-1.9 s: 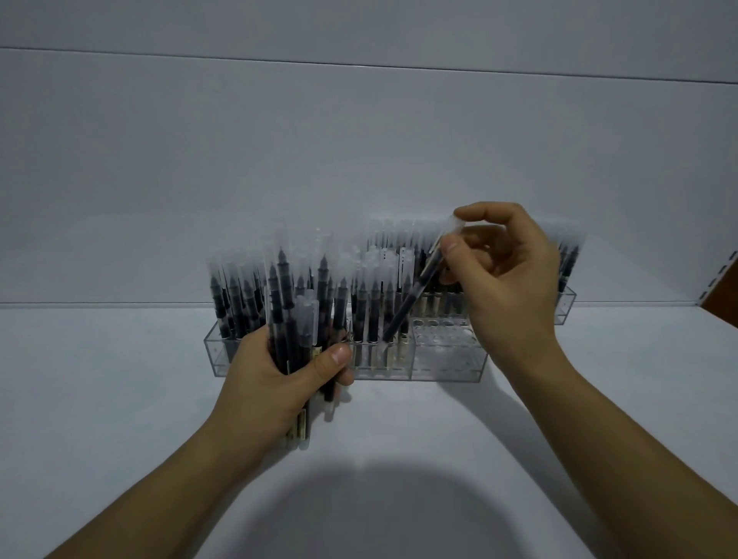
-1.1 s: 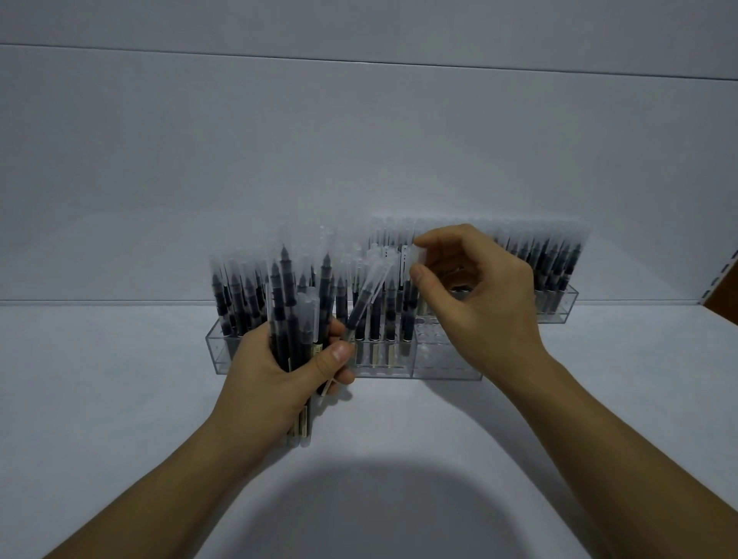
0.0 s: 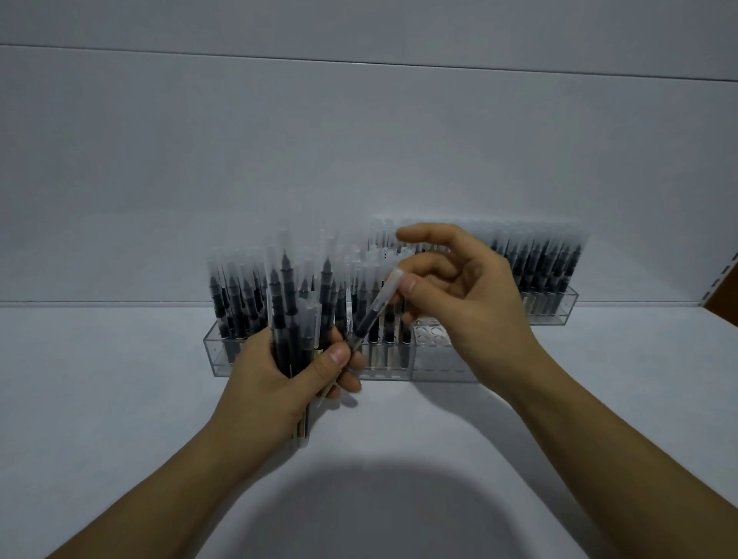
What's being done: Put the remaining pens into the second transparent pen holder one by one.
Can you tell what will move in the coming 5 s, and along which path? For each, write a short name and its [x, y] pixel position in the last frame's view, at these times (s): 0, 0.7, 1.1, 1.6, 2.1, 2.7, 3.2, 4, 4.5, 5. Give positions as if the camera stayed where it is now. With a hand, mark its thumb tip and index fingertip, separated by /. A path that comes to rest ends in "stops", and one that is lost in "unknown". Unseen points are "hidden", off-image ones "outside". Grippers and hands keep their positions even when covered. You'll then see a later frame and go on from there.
bunch of black pens: [302, 337] [365, 386] [370, 386] [362, 380] [358, 371] [307, 330] [315, 340] stops
black pen with clear cap: [363, 331] [436, 281] [454, 273] [440, 274] [409, 294] hidden hidden hidden hidden hidden
black pen with clear cap: hidden hidden hidden hidden hidden hidden [359, 339] [442, 268] [419, 280] [401, 306]
left hand: [340, 350]/[347, 346] [342, 400]/[375, 360] [330, 411]/[365, 369] [322, 406]/[355, 363] [321, 402]/[353, 354] [356, 354]/[356, 336] [366, 367]/[360, 343] [348, 346]/[342, 354] [345, 345]/[343, 351] [347, 348]/[343, 341]
right hand: [401, 280]/[400, 242] [467, 232]/[480, 213] [483, 228]/[496, 213] [458, 230]/[471, 214] [406, 270]/[413, 249] [398, 276]/[399, 259] [359, 314]/[370, 279] [458, 236]/[475, 201] [426, 251]/[439, 213] [399, 273]/[402, 242]

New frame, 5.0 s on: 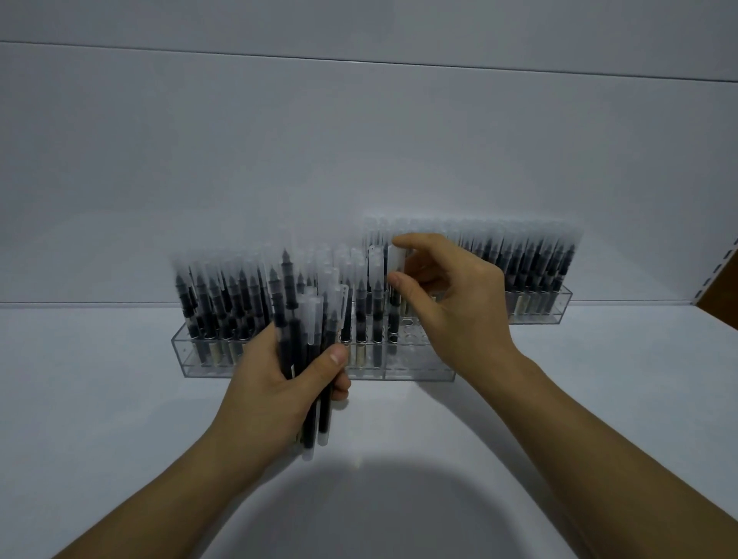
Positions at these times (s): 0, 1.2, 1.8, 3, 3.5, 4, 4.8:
bunch of black pens: [304, 340] [290, 335] [285, 331] [281, 333] [304, 332] [356, 381] [378, 381]
black pen with clear cap: hidden [396, 316] [429, 280] hidden hidden hidden hidden
black pen with clear cap: hidden hidden [337, 335] [340, 340] [364, 320] [442, 276] [411, 299]
left hand: [340, 348]/[336, 341] [332, 341]/[328, 337] [338, 346]/[329, 333] [335, 342]/[330, 336] [344, 343]/[346, 344] [347, 389]/[369, 360] [334, 417]/[364, 362]
right hand: [393, 272]/[396, 242] [422, 257]/[433, 234] [449, 236]/[463, 226] [379, 292]/[379, 267] [400, 269]/[414, 248] [481, 222]/[492, 213] [414, 257]/[420, 242]

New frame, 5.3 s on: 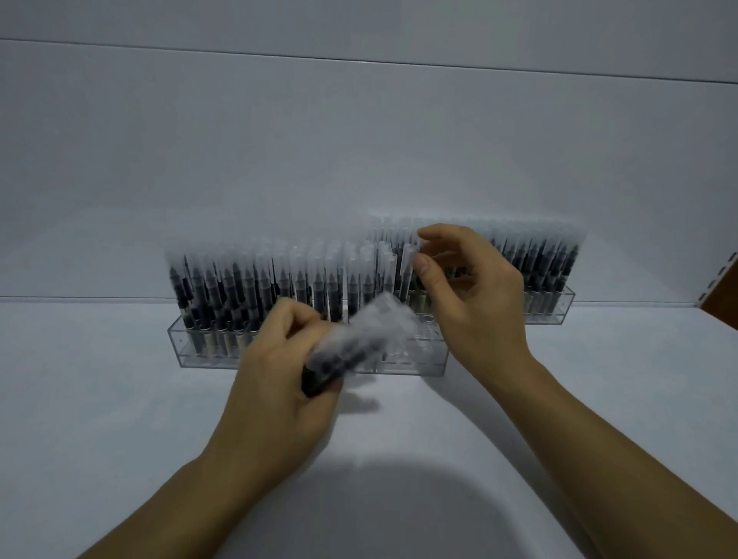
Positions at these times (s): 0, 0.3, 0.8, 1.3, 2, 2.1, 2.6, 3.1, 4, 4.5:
bunch of black pens: [344, 352] [292, 325] [292, 325] [293, 326] [320, 330] [313, 328] [319, 339] [310, 338] [292, 334] [292, 332]
black pen with clear cap: hidden hidden [343, 353] [425, 283] [406, 296] [402, 299] [399, 302] hidden hidden hidden
black pen with clear cap: hidden hidden hidden hidden hidden hidden hidden [345, 361] [425, 281] [408, 301]
black pen with clear cap: hidden hidden hidden hidden [350, 300] [344, 295] [346, 297] [338, 288] [342, 286] [345, 287]
left hand: [336, 366]/[334, 361] [332, 338]/[332, 315] [339, 337]/[344, 327] [330, 329]/[340, 333] [342, 343]/[350, 366] [337, 340]/[350, 353] [341, 345]/[355, 337] [337, 337]/[352, 322] [319, 326]/[329, 338] [321, 325]/[329, 345]
right hand: [422, 254]/[423, 236] [395, 273]/[396, 261] [357, 312]/[361, 282] [452, 233]/[455, 231] [404, 256]/[424, 237] [400, 260]/[416, 242] [404, 269]/[412, 246] [368, 299]/[376, 273] [446, 242]/[451, 220] [423, 263]/[421, 244]

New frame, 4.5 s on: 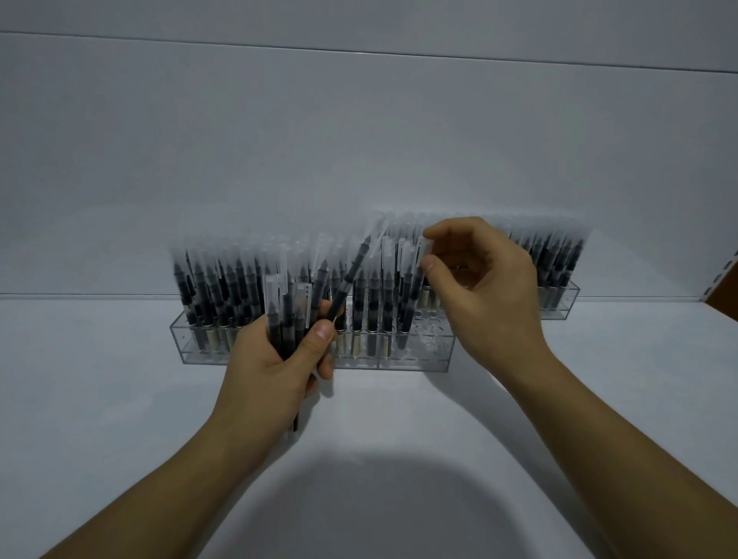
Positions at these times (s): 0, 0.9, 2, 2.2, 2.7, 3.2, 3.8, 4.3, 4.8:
bunch of black pens: [295, 328] [300, 328] [351, 370] [350, 369] [344, 362] [322, 340] [308, 334] [324, 345] [328, 339]
black pen with clear cap: [348, 282] [373, 300] [455, 258] [447, 261] [422, 290] hidden hidden hidden hidden
black pen with clear cap: hidden hidden [369, 370] [368, 368] [362, 359] [355, 323] [395, 296] [462, 261] [438, 268]
left hand: [325, 321]/[333, 341] [344, 339]/[349, 324] [357, 374]/[385, 340] [358, 372]/[384, 338] [366, 362]/[382, 337] [356, 339]/[349, 371] [343, 329]/[358, 308] [351, 339]/[355, 335] [341, 334]/[338, 345]
right hand: [427, 258]/[426, 239] [404, 261]/[424, 233] [478, 224]/[494, 202] [464, 231]/[475, 207] [429, 265]/[426, 242] [400, 287]/[388, 258] [425, 255]/[424, 242] [482, 219]/[495, 193] [453, 238]/[459, 210]

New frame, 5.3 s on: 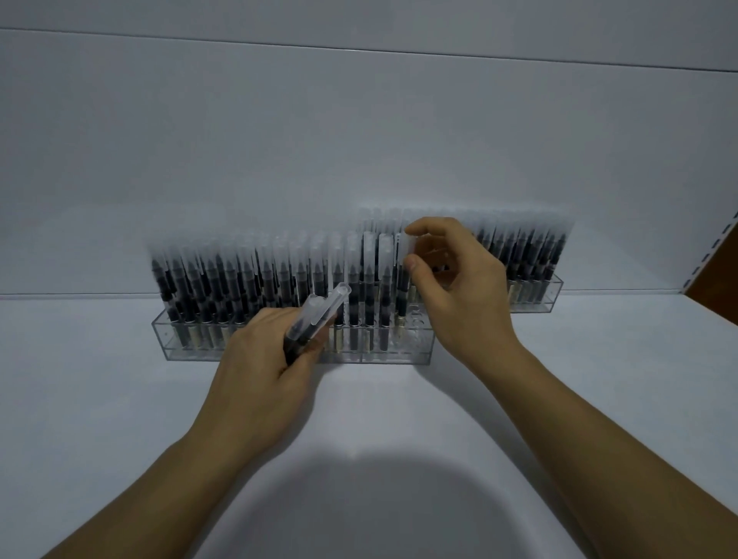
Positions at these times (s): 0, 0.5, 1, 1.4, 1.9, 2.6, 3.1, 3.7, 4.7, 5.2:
bunch of black pens: [306, 331] [299, 324] [308, 338] [293, 335] [320, 338] [335, 346] [334, 348] [315, 336] [345, 364] [348, 363]
black pen with clear cap: hidden [315, 333] [325, 361] [340, 323] [423, 269] [420, 266] [401, 287] hidden hidden hidden
black pen with clear cap: hidden hidden [323, 312] [308, 312] [328, 327] [343, 338] [342, 338] [329, 313] [450, 252] [430, 264]
left hand: [320, 321]/[323, 331] [337, 336]/[351, 331] [335, 333]/[360, 341] [320, 323]/[350, 321] [325, 334]/[342, 323] [329, 348]/[348, 327] [338, 352]/[344, 328] [334, 328]/[347, 330] [331, 373]/[361, 328] [333, 374]/[359, 328]
right hand: [410, 258]/[407, 234] [401, 263]/[402, 242] [347, 307]/[343, 296] [362, 289]/[365, 277] [439, 225]/[448, 205] [437, 223]/[451, 203] [403, 260]/[408, 238] [386, 282]/[375, 257] [479, 209]/[502, 191] [438, 230]/[451, 212]

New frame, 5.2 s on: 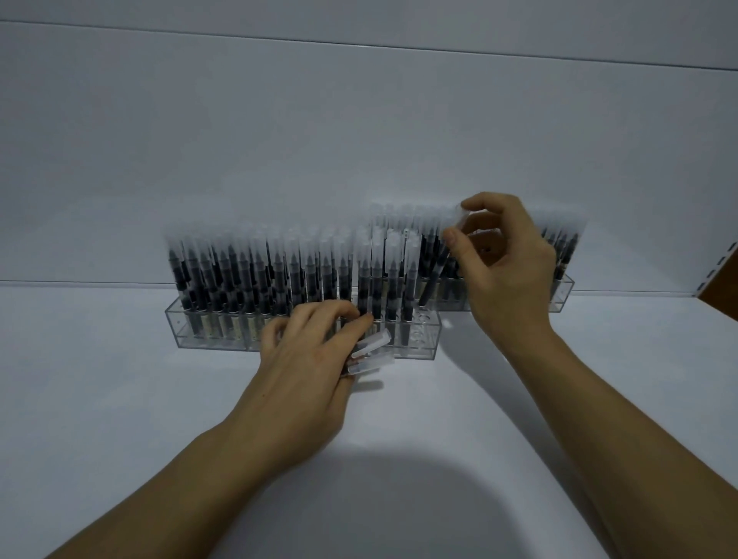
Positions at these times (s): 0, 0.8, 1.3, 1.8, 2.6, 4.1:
bunch of black pens: [359, 356] [359, 354] [341, 335] [331, 340] [358, 361] hidden
black pen with clear cap: [442, 260] [427, 279] [425, 282] hidden hidden hidden
black pen with clear cap: hidden hidden hidden [346, 341] [459, 256] [425, 287]
black pen with clear cap: hidden hidden hidden [326, 350] [352, 363] [340, 342]
left hand: [343, 366]/[370, 322] [345, 364]/[371, 321] [359, 332]/[366, 345] [356, 354]/[380, 376] [359, 363]/[371, 328] [342, 351]/[344, 360]
right hand: [451, 226]/[465, 209] [429, 247]/[436, 221] [429, 247]/[433, 226] [371, 315]/[367, 292] [482, 209]/[502, 197] [430, 260]/[434, 237]

